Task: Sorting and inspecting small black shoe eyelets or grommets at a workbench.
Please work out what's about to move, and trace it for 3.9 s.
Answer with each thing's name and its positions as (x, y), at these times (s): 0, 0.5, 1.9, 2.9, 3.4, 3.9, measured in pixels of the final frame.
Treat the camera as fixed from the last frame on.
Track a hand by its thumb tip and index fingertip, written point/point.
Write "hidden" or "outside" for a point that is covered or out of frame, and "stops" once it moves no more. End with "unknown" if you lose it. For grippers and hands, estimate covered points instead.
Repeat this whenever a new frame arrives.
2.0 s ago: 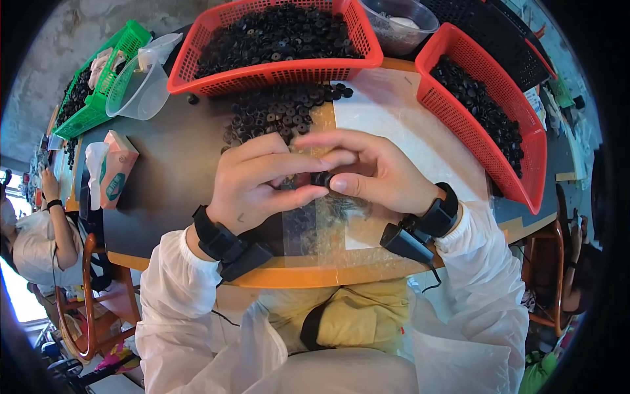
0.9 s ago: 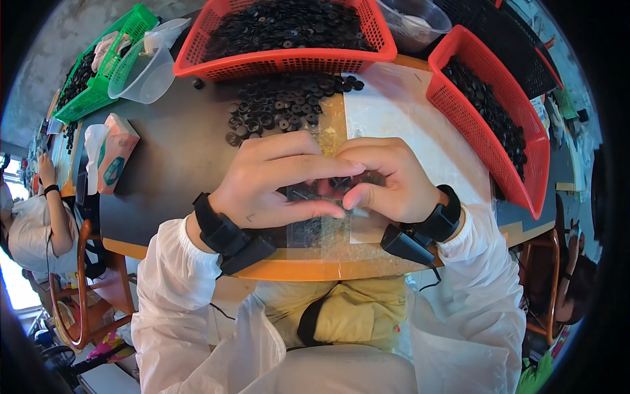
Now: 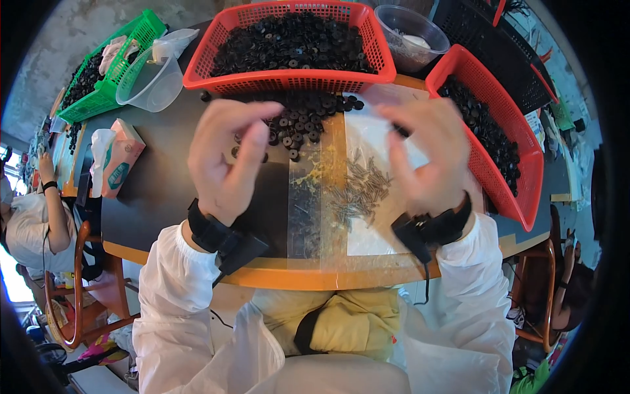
small black grommet: hidden hidden (320, 144) (320, 158) stops
left hand: (267, 130)/(270, 111) (299, 146)/(304, 130) (313, 154)/(321, 135) (322, 172)/(332, 163) (321, 173)/(321, 164) (321, 170)/(318, 161)
right hand: (390, 136)/(383, 118) (375, 137)/(350, 113) (367, 155)/(364, 144) (346, 176)/(346, 151) (344, 168)/(346, 153) (346, 167)/(344, 162)

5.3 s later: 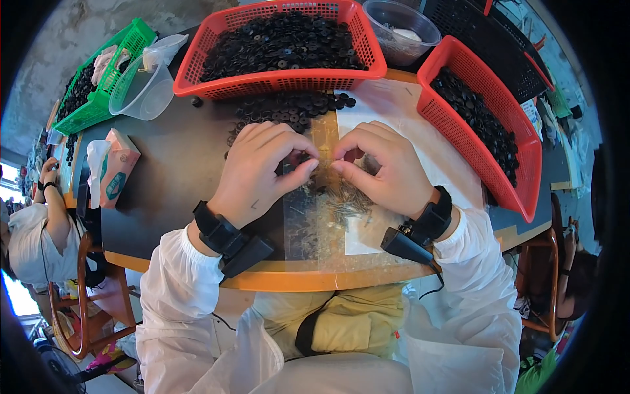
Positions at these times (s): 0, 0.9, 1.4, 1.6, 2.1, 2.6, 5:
small black grommet: hidden (320, 161) (318, 159) (320, 160) (321, 159) (331, 168) hidden
left hand: (310, 166)/(310, 155) (314, 174)/(314, 151) (314, 172)/(312, 145) (310, 172)/(311, 149) (313, 173)/(313, 149) (318, 173)/(312, 124) (265, 153)/(261, 143)
right hand: (338, 170)/(344, 156) (341, 166)/(341, 154) (344, 157)/(341, 145) (340, 165)/(337, 154) (339, 172)/(339, 160) (336, 181)/(336, 153) unknown

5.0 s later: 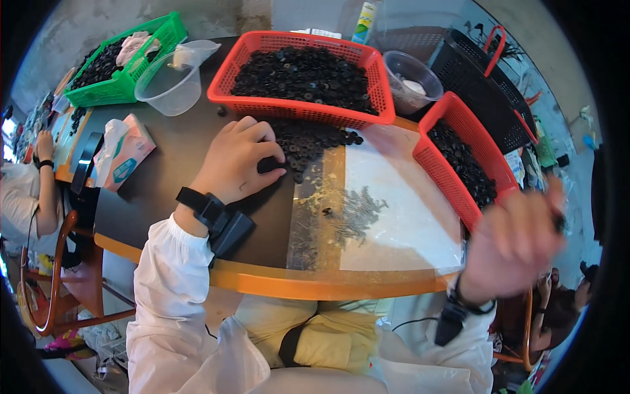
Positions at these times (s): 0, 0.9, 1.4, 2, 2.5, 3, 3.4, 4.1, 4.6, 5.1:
small black grommet: hidden (303, 157) (327, 149) (311, 143) (303, 141) (312, 166) (345, 146) (328, 165) (323, 171) (322, 173)
left hand: (276, 172)/(276, 162) (298, 150)/(313, 143) (314, 141)/(324, 138) (291, 137)/(303, 129) (288, 134)/(301, 124) (299, 154)/(312, 136) (268, 152)/(267, 139) (272, 172)/(269, 157) (305, 186)/(312, 165) (308, 185)/(312, 164)
right hand: (568, 251)/(557, 216) (519, 270)/(522, 259) unknown

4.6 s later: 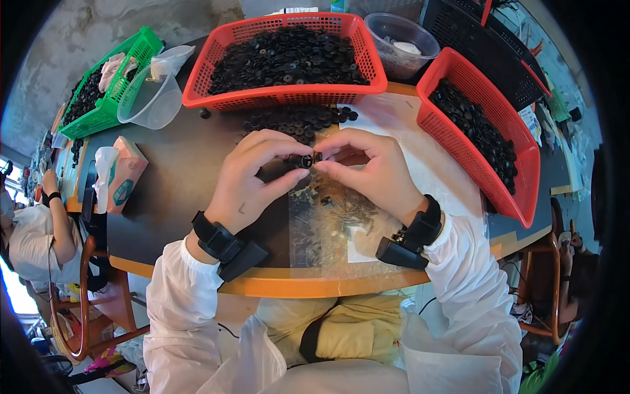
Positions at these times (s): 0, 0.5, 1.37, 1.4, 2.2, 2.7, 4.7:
small black grommet: (317, 157) (316, 159) (317, 163) (316, 164) (313, 176) (312, 187) hidden
black ring disc: (305, 162) (306, 163) (307, 163) (306, 163) (309, 177) (309, 189) hidden
left hand: (301, 176)/(304, 152) (303, 175)/(303, 151) (304, 176)/(301, 149) (305, 175)/(301, 149) (294, 180)/(306, 166) (298, 195)/(312, 178) (289, 178)/(283, 162)
right hand: (320, 170)/(318, 152) (321, 171)/(319, 153) (319, 174)/(317, 156) (319, 175)/(318, 157) (316, 190)/(305, 159) (316, 195)/(309, 170) (332, 177)/(332, 167)

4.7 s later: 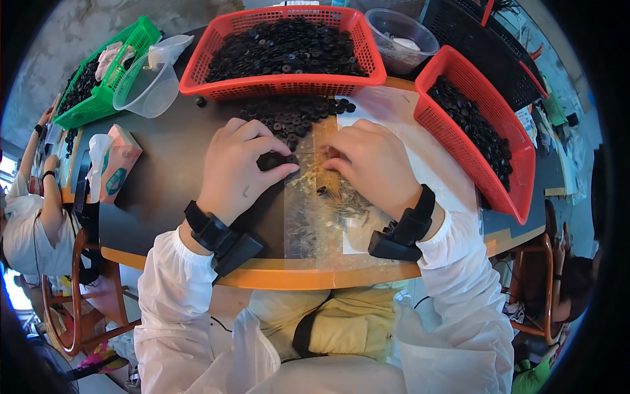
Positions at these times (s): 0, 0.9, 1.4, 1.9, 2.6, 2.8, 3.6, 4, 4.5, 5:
small black grommet: hidden (308, 161) (312, 156) (332, 133) (313, 159) (312, 160) (308, 168) (309, 167) (307, 169) (309, 175)
black ring disc: hidden hidden hidden hidden (279, 153) (294, 162) (296, 171) (295, 171) (296, 172) (298, 176)
left hand: (285, 168)/(280, 152) (301, 172)/(303, 153) (305, 161)/(302, 118) (248, 146)/(244, 130) (278, 170)/(276, 146) (292, 177)/(292, 155) (305, 195)/(295, 159) (305, 194)/(294, 152) (307, 197)/(299, 146) (306, 201)/(300, 147)
right hand: (328, 168)/(329, 158) (325, 170)/(324, 156) (323, 167)/(324, 143) (332, 146)/(327, 127) (315, 173)/(312, 154) (315, 172)/(312, 155) (312, 180)/(314, 162) (313, 178)/(317, 161) (311, 181)/(317, 164) (309, 191)/(313, 168)

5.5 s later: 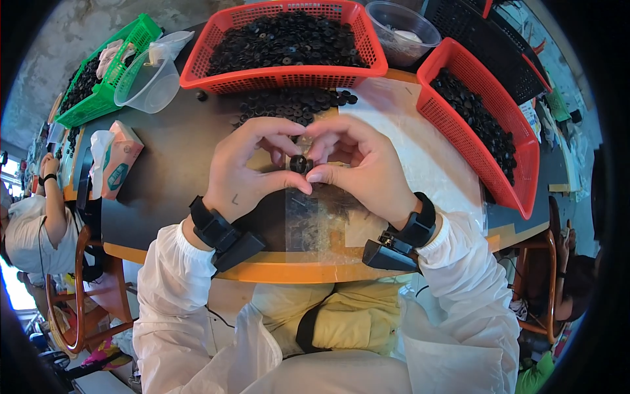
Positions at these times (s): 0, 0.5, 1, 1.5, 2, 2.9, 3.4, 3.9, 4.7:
small black grommet: (308, 164) (305, 160) (306, 166) (310, 173) (313, 180) hidden hidden hidden hidden
black ring disc: (298, 164) (297, 160) (301, 164) (306, 172) (310, 180) hidden hidden hidden hidden
left hand: (308, 189)/(297, 130) (309, 185)/(283, 133) (308, 187)/(296, 145) (307, 185)/(308, 157) (315, 197)/(318, 167) unknown
right hand: (310, 178)/(308, 156) (313, 176)/(303, 153) (309, 178)/(295, 145) (312, 178)/(297, 154) (316, 184)/(307, 172) (490, 118)/(507, 107) (483, 123)/(491, 115) (496, 120)/(503, 105) (354, 160)/(355, 158)

